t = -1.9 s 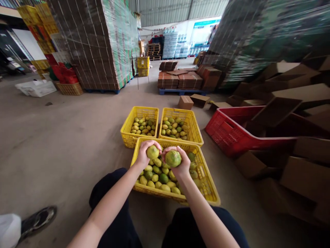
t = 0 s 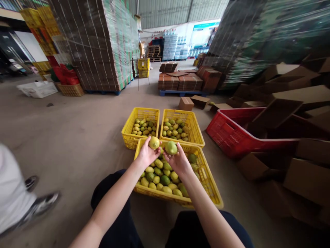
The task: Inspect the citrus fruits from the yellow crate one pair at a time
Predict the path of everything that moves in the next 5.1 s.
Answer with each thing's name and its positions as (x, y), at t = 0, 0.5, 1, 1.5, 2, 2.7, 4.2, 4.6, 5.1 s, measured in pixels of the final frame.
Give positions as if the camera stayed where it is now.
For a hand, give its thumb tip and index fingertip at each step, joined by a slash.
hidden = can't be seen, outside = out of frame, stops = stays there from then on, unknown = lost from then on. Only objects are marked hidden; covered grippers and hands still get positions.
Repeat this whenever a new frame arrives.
smooth yellow lemon: (154, 143) (156, 144) (154, 148) (152, 148) (153, 149) (154, 144) (156, 150) (155, 149) (158, 145)
large ridged green lemon: (171, 148) (174, 155) (177, 158) (174, 152) (173, 155) (173, 150) (168, 154) (168, 153) (175, 147)
left hand: (151, 137)/(158, 140) (152, 137)/(158, 139) (152, 138)/(157, 141) (149, 139)/(153, 141) (150, 140)/(155, 143) (155, 140)/(154, 139) (156, 141)/(158, 147) (154, 139)/(158, 147) (164, 153)/(159, 139)
right hand: (174, 143)/(169, 145) (172, 145)/(171, 147) (175, 148)/(175, 149) (178, 144)/(174, 146) (176, 146)/(174, 147) (175, 147)/(174, 145) (170, 147)/(169, 145) (169, 143)/(164, 147) (168, 149)/(176, 140)

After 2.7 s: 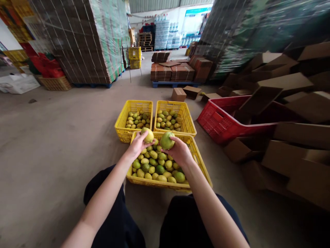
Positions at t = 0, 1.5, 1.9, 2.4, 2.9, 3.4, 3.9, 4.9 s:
large ridged green lemon: (167, 141) (162, 145) (162, 144) (168, 137) (168, 138) (166, 137) (168, 145) (168, 145)
left hand: (148, 131)/(148, 131) (150, 133)/(152, 138) (148, 131)/(151, 138) (158, 144)/(152, 130) (160, 147)/(155, 133) (147, 131)/(150, 131) (142, 132)/(150, 136) (143, 136)/(149, 135)
right hand: (169, 137)/(168, 135) (164, 137)/(162, 136) (162, 134)/(157, 138) (162, 140)/(169, 130) (163, 142)/(170, 131) (170, 136)/(169, 132) (171, 133)/(165, 139) (169, 138)/(164, 137)

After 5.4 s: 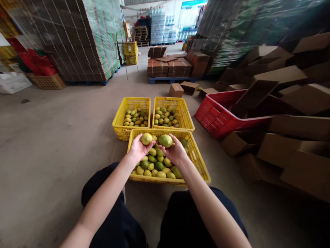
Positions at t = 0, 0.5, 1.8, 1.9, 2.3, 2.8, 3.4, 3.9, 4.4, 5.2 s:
smooth yellow lemon: (147, 139) (149, 134) (144, 134) (144, 133) (150, 136) (150, 132) (147, 132) (149, 123) (157, 133) (154, 132)
large ridged green lemon: (166, 141) (171, 133) (169, 139) (169, 139) (168, 137) (166, 135) (165, 133) (178, 126) (173, 133) (169, 135)
left hand: (143, 135)/(150, 135) (155, 138)/(150, 128) (141, 127)/(149, 124) (141, 127)/(147, 124) (144, 129)/(147, 125) (142, 129)/(148, 126) (142, 129)/(148, 125) (157, 128)/(149, 116) (162, 137)/(161, 128) (151, 130)/(152, 126)
right hand: (168, 135)/(162, 136) (163, 138)/(172, 126) (174, 131)/(164, 125) (174, 130)/(166, 125) (174, 129)/(170, 125) (172, 128)/(168, 130) (169, 127)/(166, 129) (171, 131)/(181, 120) (169, 138)/(176, 131) (173, 135)/(173, 129)

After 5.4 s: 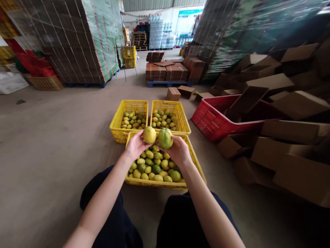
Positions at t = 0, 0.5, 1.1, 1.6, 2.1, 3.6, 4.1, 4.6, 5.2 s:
smooth yellow lemon: (150, 135) (144, 142) (144, 142) (144, 141) (142, 136) hidden hidden hidden hidden
large ridged green lemon: (165, 138) (163, 144) (162, 146) (162, 146) (164, 140) (181, 156) (166, 193) hidden hidden
left hand: (145, 130)/(150, 128) (141, 139)/(146, 136) (142, 132)/(144, 135) (141, 135)/(147, 133) (138, 133)/(145, 132) (117, 121)/(121, 124) (122, 165)/(122, 160) (119, 164)/(124, 164) (124, 161)/(124, 159)
right hand: (170, 135)/(164, 132) (165, 136)/(163, 136) (164, 138)/(159, 139) (164, 136)/(159, 136) (168, 135)/(161, 136) (180, 144)/(178, 146) (158, 185)/(159, 190) unknown

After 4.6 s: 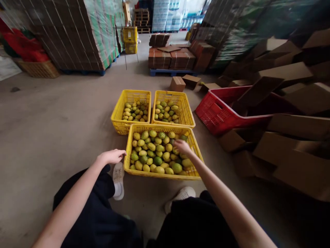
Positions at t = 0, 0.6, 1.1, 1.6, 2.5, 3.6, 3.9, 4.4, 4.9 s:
round yellow-green lemon: hidden (159, 139) (143, 144) (131, 134) (138, 121) (160, 131) (160, 131) (155, 128) (147, 133)
left hand: (122, 156)/(127, 156) (127, 153)/(127, 151) (150, 146)/(146, 138) (133, 135)/(132, 129) (144, 125)/(141, 115) (166, 138)/(159, 124) (164, 140)/(157, 124) (151, 123)/(155, 123) (144, 123)/(152, 127)

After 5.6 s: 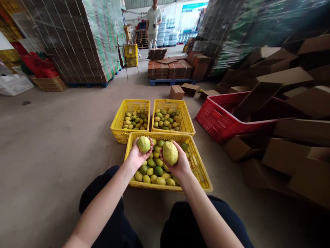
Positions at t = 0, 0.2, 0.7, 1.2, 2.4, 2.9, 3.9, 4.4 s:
round yellow-green lemon: (144, 144) (144, 144) (144, 140) (146, 137) (149, 144) (152, 147) (146, 143) (144, 141)
large bumpy yellow-green lemon: (170, 153) (168, 154) (170, 152) (173, 143) (170, 146) (165, 151) stops
left hand: (140, 137)/(147, 137) (140, 137)/(145, 137) (141, 133)/(144, 134) (154, 144)/(144, 128) (152, 137)/(150, 139) (150, 136)/(157, 146) (141, 134)/(150, 136) (140, 133)/(149, 136)
right hand: (171, 141)/(166, 145) (170, 143)/(166, 145) (171, 143)/(171, 143) (165, 147)/(175, 135) (165, 144)/(172, 137) (165, 140)/(162, 142) (170, 139)/(164, 144) (169, 140)/(165, 143)

